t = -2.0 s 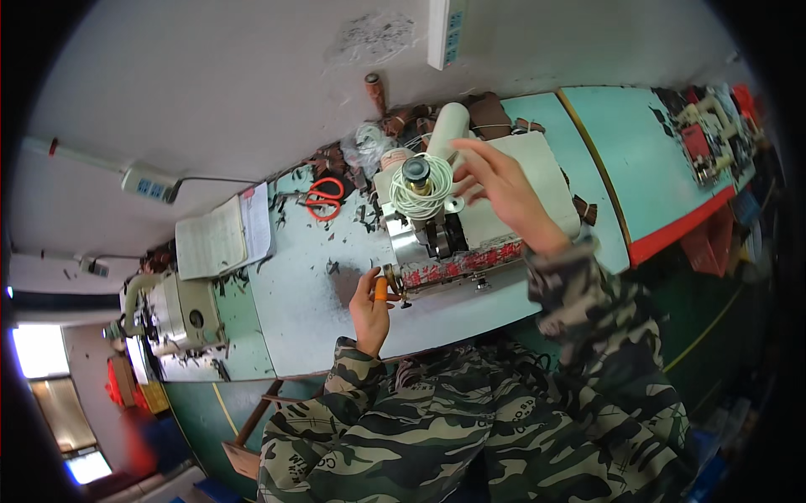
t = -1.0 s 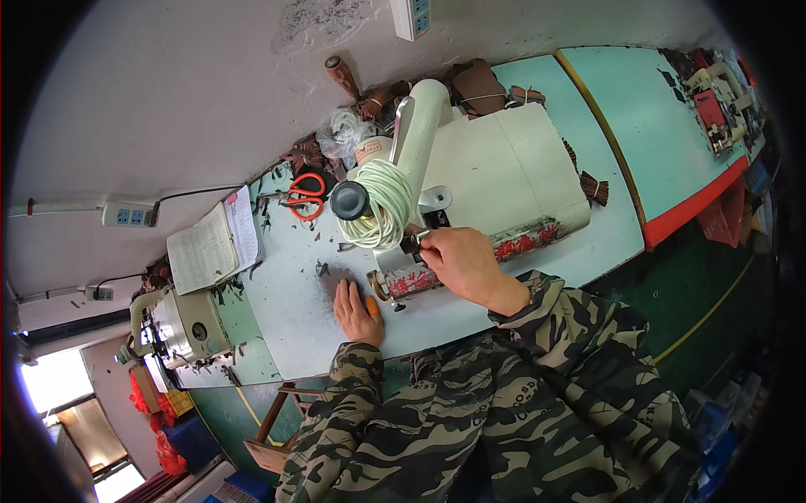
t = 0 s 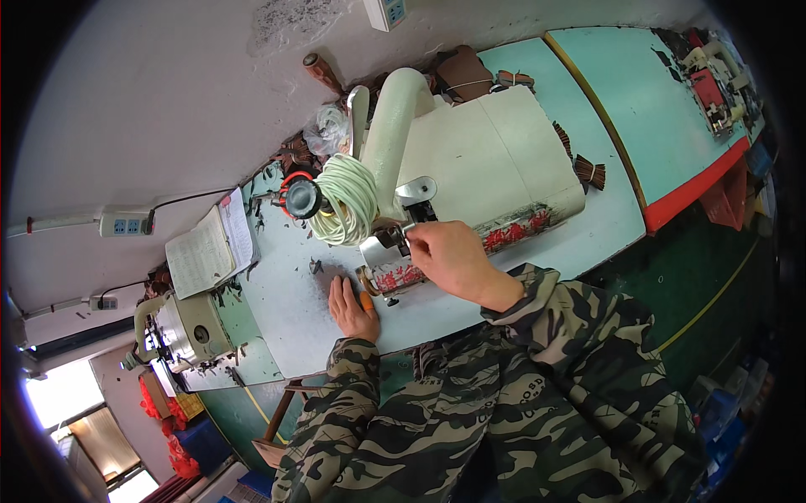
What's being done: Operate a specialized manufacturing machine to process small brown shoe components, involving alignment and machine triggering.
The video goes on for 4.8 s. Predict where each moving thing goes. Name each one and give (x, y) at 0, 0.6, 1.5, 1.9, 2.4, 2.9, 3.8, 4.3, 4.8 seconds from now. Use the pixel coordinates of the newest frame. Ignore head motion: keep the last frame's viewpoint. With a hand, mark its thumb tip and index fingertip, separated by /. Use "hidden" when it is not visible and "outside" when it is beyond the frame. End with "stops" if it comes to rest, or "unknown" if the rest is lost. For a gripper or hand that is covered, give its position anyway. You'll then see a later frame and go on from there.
left hand: (364, 295)/(346, 278) (362, 296)/(345, 278) (361, 297)/(345, 279) (362, 295)/(345, 279) (360, 302)/(344, 280) (343, 316)/(338, 305) (347, 295)/(336, 281) (389, 255)/(397, 243) (386, 258)/(402, 246)
right hand: (414, 246)/(416, 239) (411, 263)/(410, 246) (410, 256)/(412, 250) (410, 244)/(413, 242) (564, 313)/(567, 312) (588, 260)/(586, 257) (420, 260)/(418, 250) (413, 242)/(418, 240) (418, 243)/(421, 238)

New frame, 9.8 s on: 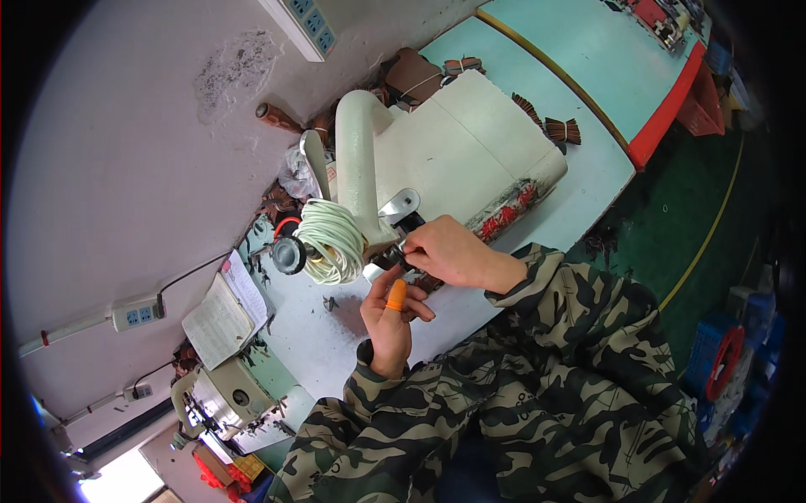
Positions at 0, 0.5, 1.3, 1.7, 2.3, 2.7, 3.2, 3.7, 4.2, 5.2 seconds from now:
flat metal swing arm with knob: hidden hidden hidden hidden hidden hidden (309, 225) (317, 208) stops
left hand: (394, 283)/(400, 265) (396, 284)/(402, 266) (395, 286)/(399, 267) (394, 286)/(399, 268) (391, 289)/(396, 272) (351, 232)/(341, 206) (329, 251)/(312, 230) (426, 278)/(414, 257) (377, 260)/(374, 249) (305, 105)/(298, 116)
right hand: (410, 256)/(414, 251) (411, 254)/(417, 250) (415, 270)/(412, 260) (411, 270)/(408, 257) (415, 277)/(412, 268) (413, 263)/(414, 259) (416, 265)/(417, 253) (422, 262)/(421, 248) (430, 262)/(430, 252) (436, 263)/(436, 266)

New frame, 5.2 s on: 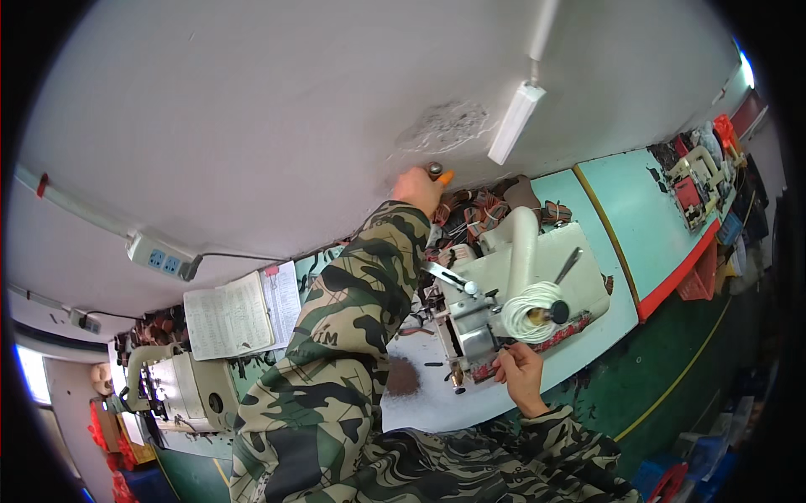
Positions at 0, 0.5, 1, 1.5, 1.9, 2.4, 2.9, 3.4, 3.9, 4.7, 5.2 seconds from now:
long screwdriver with wooden handle: (433, 176) (417, 179) (419, 185) (410, 184) (414, 91) (202, 333) (370, 395) (361, 381) (353, 373) (385, 366) (336, 352)
left hand: (447, 181)/(430, 184) (426, 178)/(415, 173) (411, 172)/(396, 169) (408, 165)/(391, 169) (362, 33)/(354, 32) (126, 366)/(152, 351) (315, 417)/(318, 411) (328, 414)/(324, 393) (326, 395)/(330, 397) (332, 398)/(329, 383) (462, 336)/(462, 326)
right hand: (503, 351)/(500, 354) (493, 358)/(486, 352) (485, 356)/(477, 346) (520, 293)/(538, 267) (518, 300)/(537, 273) (441, 401)/(441, 380) (455, 334)/(447, 350) (470, 328)/(456, 344) (454, 337)/(445, 339) (448, 334)/(449, 340) (500, 333)/(517, 305)

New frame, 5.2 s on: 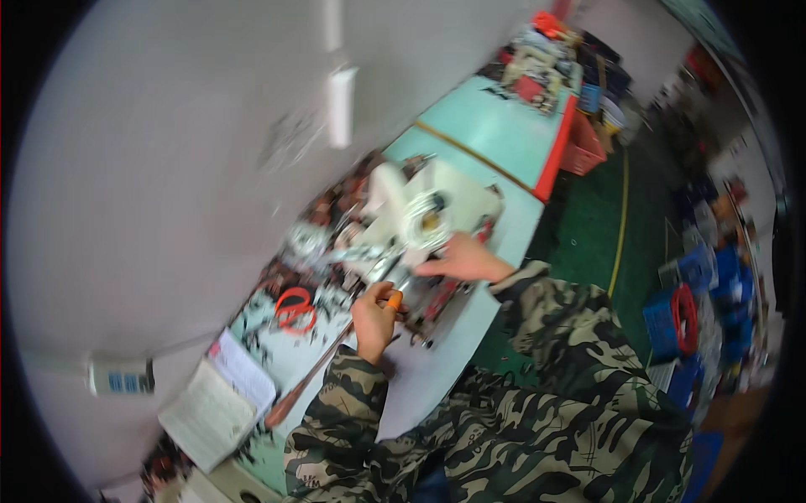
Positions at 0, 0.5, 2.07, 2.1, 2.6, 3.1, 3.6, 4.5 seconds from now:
small metal presser foot: (419, 273) (419, 273) (423, 280) (422, 280) (422, 278) (422, 278) (421, 277) (405, 308)
left hand: (397, 299)/(393, 292) (379, 283)/(372, 282) (404, 281)/(405, 283) (405, 280)/(405, 281) (411, 279)/(405, 276) (414, 282)/(408, 280) (414, 280)/(405, 281) (390, 297)/(401, 302)
right hand: (424, 273)/(424, 245) (430, 274)/(428, 253) (430, 297)/(431, 280) (430, 297)/(430, 280) (430, 293)/(429, 275) (429, 295)/(430, 277) (424, 287)/(429, 286) (415, 293)/(420, 311)

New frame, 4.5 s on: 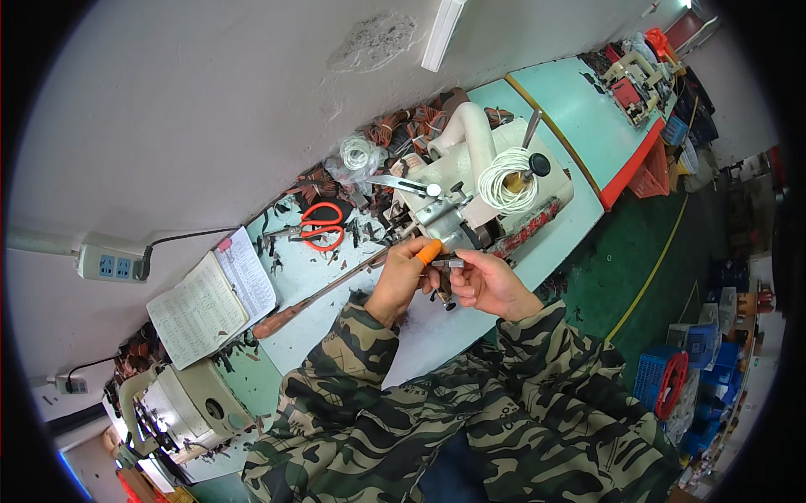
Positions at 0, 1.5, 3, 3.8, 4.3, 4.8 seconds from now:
small metal presser foot: (448, 264) (418, 284) (417, 285) (420, 284) (430, 281) (439, 272)
left hand: (434, 245)/(443, 254) (396, 274)/(413, 280) (398, 287)/(410, 280) (412, 294)/(417, 277) (419, 292)/(430, 276) (426, 287)/(429, 266)
right hand: (462, 250)/(460, 271) (429, 289)/(422, 279) (434, 287)/(418, 273) (431, 294)/(425, 281) (437, 288)/(435, 284) (441, 280)/(443, 280)

